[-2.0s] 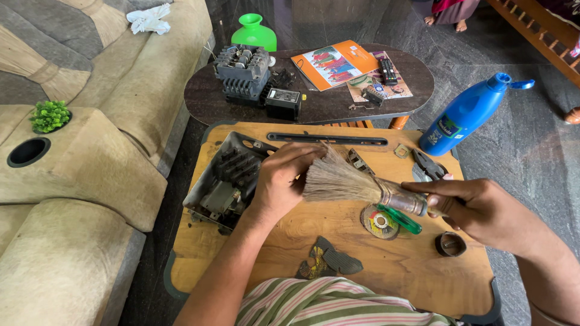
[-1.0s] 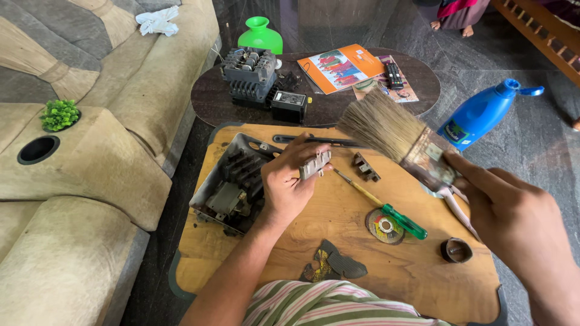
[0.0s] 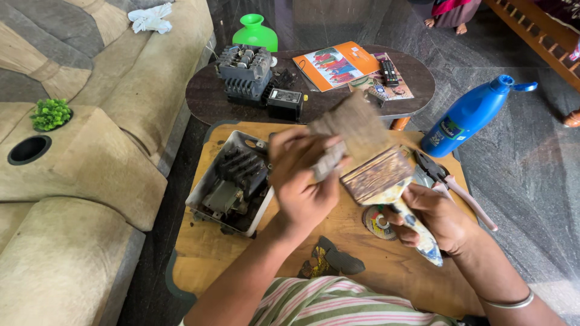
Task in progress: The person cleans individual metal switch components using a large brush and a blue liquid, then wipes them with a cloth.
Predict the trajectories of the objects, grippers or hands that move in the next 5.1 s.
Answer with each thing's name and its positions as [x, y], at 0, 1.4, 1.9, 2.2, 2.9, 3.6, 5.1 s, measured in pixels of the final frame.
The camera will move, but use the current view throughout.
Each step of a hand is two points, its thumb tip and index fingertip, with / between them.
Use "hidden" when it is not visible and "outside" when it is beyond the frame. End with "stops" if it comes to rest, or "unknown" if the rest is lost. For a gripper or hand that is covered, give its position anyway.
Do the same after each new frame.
large paint brush: [376, 175] [405, 146] [405, 145] [397, 162] [372, 200] [397, 179] [396, 174]
small light-grey metal switch component: [328, 160] [316, 135] [340, 158] [336, 158] [318, 146] stops
left hand: [344, 161]/[336, 152] [329, 152]/[324, 152] [332, 168]/[328, 171] [321, 162]/[322, 154] [314, 160]/[306, 145] [298, 156]/[301, 145] [305, 157]/[305, 148]
right hand: [408, 189]/[390, 198] [443, 165]/[429, 133] [434, 166]/[423, 135] [426, 180]/[413, 155] [410, 225]/[393, 193] [429, 207]/[412, 182] [423, 201]/[411, 174]

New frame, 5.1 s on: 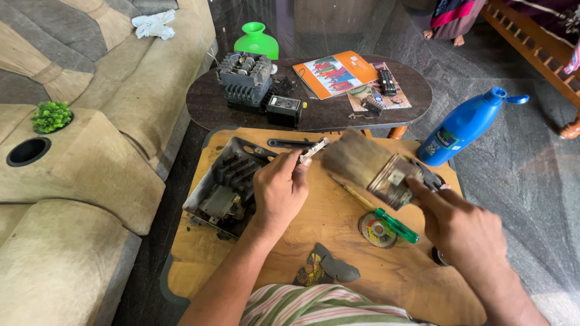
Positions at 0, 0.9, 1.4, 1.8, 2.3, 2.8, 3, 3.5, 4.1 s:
large paint brush: [391, 179] [387, 175] [404, 168] [407, 163] [372, 150] [379, 150] stops
small light-grey metal switch component: [314, 149] [315, 148] [314, 145] [299, 151] [317, 167] [321, 182] stops
left hand: [302, 162]/[302, 153] [312, 163]/[319, 163] [310, 158]/[320, 160] [297, 166]/[305, 164] [314, 176]/[316, 180] [306, 189]/[311, 177] [306, 194]/[315, 174] [315, 196]/[313, 180] [324, 196]/[314, 178]
right hand: [418, 206]/[406, 179] [415, 194]/[400, 178] [425, 191]/[414, 205] [423, 189]/[408, 178] [386, 171]/[388, 148] [364, 193]/[368, 186] [366, 201]/[367, 190] [374, 188]/[376, 182] [418, 166]/[424, 166]

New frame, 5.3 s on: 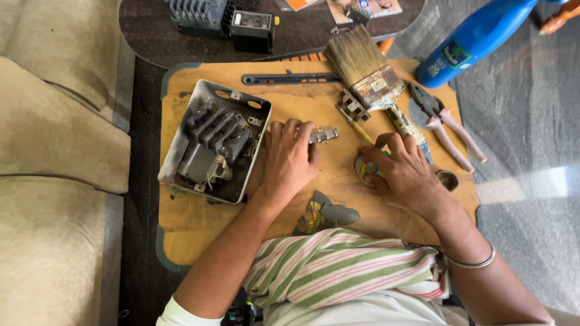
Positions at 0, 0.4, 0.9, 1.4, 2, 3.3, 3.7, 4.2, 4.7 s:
small light-grey metal switch component: [322, 136] [325, 141] [328, 156] [330, 156] [327, 156] [329, 153] [339, 149] [345, 149] [343, 153]
small cutting disc with colourful label: [369, 170] [369, 177] [372, 183] [371, 184] [371, 184] [358, 184] [356, 188] stops
left hand: [312, 147]/[310, 130] [317, 151]/[314, 139] [315, 161]/[317, 153] [316, 161]/[318, 152] [314, 161]/[316, 152] [321, 163]/[321, 147] [328, 161]/[329, 143] [332, 167]/[333, 152] [337, 169]/[334, 152]
right hand: [374, 182]/[364, 152] [368, 184]/[366, 156] [366, 179]/[370, 163] [366, 173]/[366, 167] [379, 211]/[360, 160] [362, 198]/[358, 158] [341, 162]/[351, 130] [323, 167]/[342, 123] [356, 130]/[361, 123]

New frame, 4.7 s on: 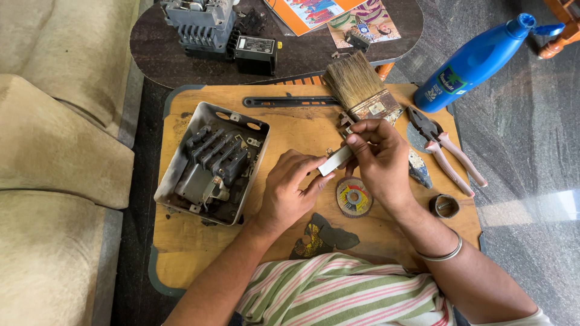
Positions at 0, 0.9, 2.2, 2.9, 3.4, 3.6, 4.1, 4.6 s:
large paint brush: [374, 108] [373, 111] [351, 154] [359, 171] [394, 146] [402, 152] [372, 161] [363, 173]
small light-grey metal switch component: [336, 160] [325, 158] [302, 146] [318, 163] [329, 158] [324, 145] [331, 142] [321, 143]
left hand: [331, 176]/[325, 158] [320, 169]/[313, 154] [305, 154]/[299, 137] [320, 171]/[316, 155] [313, 172]/[306, 162] [312, 165]/[304, 150] [329, 158]/[319, 144] [320, 153]/[311, 139]
right hand: [348, 138]/[353, 131] [353, 121]/[384, 82] [342, 140]/[345, 96] [335, 150]/[344, 108] [370, 119]/[396, 76] [389, 118]/[402, 83] [366, 127]/[373, 95] [350, 143]/[363, 106]

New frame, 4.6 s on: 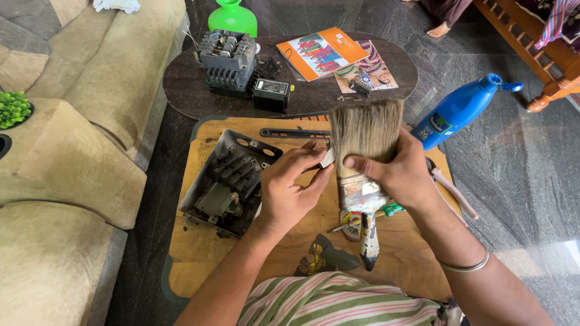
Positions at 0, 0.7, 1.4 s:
large paint brush: [363, 186] [366, 192] [401, 177]
small light-grey metal switch component: [328, 158] [327, 164] [339, 153]
right hand: [352, 159]/[364, 130] [353, 168]/[363, 135] [400, 139]/[397, 125]

